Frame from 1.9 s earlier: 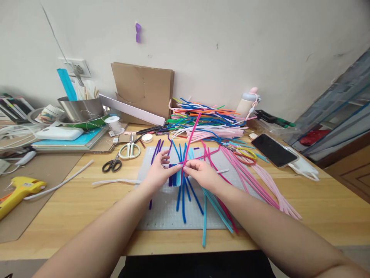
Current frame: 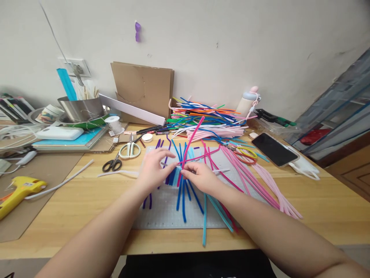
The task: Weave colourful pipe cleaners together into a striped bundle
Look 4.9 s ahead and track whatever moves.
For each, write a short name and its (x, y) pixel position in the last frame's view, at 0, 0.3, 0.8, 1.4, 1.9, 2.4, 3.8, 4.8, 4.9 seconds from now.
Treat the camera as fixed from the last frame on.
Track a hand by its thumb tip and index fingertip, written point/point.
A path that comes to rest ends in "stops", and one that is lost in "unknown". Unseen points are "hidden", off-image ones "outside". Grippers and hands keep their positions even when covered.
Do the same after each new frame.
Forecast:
left hand: (178, 163)/(176, 159) (180, 174)/(181, 171) (181, 174)/(182, 173) (180, 174)/(182, 173) (181, 175)/(181, 173) (179, 174)/(180, 175) (178, 161)/(176, 161) (176, 164)/(175, 163) (176, 164)/(177, 162)
right hand: (181, 171)/(184, 177) (182, 174)/(183, 178) (181, 170)/(182, 172) (180, 170)/(184, 170) (180, 170)/(183, 170) (180, 172)/(183, 171) (176, 177)/(180, 188) (176, 177)/(180, 186) (177, 176)/(180, 185)

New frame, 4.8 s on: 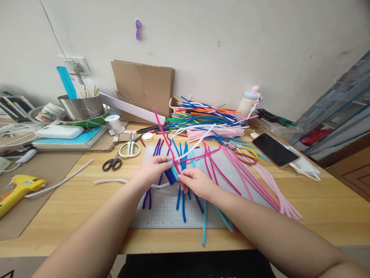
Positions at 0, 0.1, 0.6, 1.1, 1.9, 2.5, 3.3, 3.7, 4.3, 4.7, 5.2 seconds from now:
right hand: (176, 176)/(180, 185) (177, 176)/(181, 184) (177, 177)/(180, 185) (178, 176)/(179, 183) (178, 178)/(182, 186) (191, 227)/(183, 225) unknown

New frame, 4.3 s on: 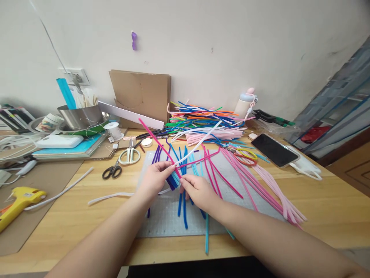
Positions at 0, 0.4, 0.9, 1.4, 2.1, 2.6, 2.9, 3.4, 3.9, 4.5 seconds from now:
striped woven pipe cleaner bundle: (174, 178) (173, 180) (173, 180) (173, 185) (177, 194) (177, 196) (177, 196) (173, 185) (174, 178) (174, 179)
left hand: (177, 166)/(176, 168) (178, 167)/(176, 168) (178, 170)/(176, 169) (179, 175)/(178, 175) (183, 185)/(183, 189) (184, 187)/(182, 191) (184, 186)/(183, 190) (178, 173)/(178, 175) (176, 166)/(176, 167) (175, 165)/(175, 168)
right hand: (180, 181)/(179, 189) (179, 182)/(180, 192) (179, 182)/(182, 193) (185, 180)/(185, 185) (186, 184)/(184, 184) (186, 184)/(184, 183) (185, 185)/(184, 186) (192, 175)/(189, 171) (180, 181)/(180, 183) (181, 178)/(180, 187)

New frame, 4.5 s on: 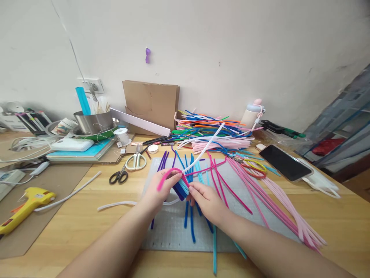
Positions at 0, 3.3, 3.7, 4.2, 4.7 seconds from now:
left hand: (183, 174)/(183, 177) (183, 175)/(182, 175) (184, 178)/(184, 174) (186, 183)/(184, 169) (184, 177)/(186, 178)
right hand: (189, 188)/(187, 197) (206, 184)/(201, 178) (189, 192)/(190, 192) (190, 187)/(193, 195) (189, 192)/(190, 195)

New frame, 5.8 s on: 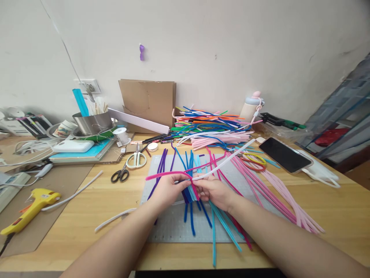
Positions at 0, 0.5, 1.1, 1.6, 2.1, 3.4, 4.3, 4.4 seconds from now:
striped woven pipe cleaner bundle: (190, 190) (187, 188) (189, 191) (188, 191) (185, 189) (183, 185) (186, 192) (187, 192)
left hand: (191, 181)/(192, 182) (188, 177)/(189, 177) (191, 181)/(192, 180) (190, 181)/(192, 180) (186, 176)/(187, 176) (185, 173)/(184, 172) (189, 182)/(191, 181) (189, 182)/(192, 181)
right hand: (192, 182)/(194, 184) (191, 184)/(193, 183) (191, 179)/(193, 179) (191, 181)/(194, 181) (189, 183)/(192, 189) (188, 189)/(192, 198) (190, 187)/(194, 200) (190, 187)/(194, 200)

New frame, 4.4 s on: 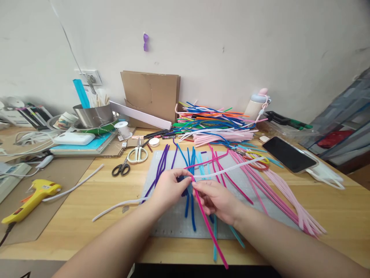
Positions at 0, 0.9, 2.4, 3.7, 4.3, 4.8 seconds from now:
striped woven pipe cleaner bundle: (188, 188) (189, 191) (189, 199) (182, 182) (184, 181) (184, 180)
left hand: (191, 178)/(194, 177) (195, 180)/(194, 181) (196, 188)/(194, 188) (187, 169)/(183, 171) stops
right hand: (192, 183)/(196, 197) (193, 177)/(195, 178) (194, 185)/(197, 187) (190, 185)/(191, 195) (190, 179)/(189, 183) (191, 180)/(193, 182)

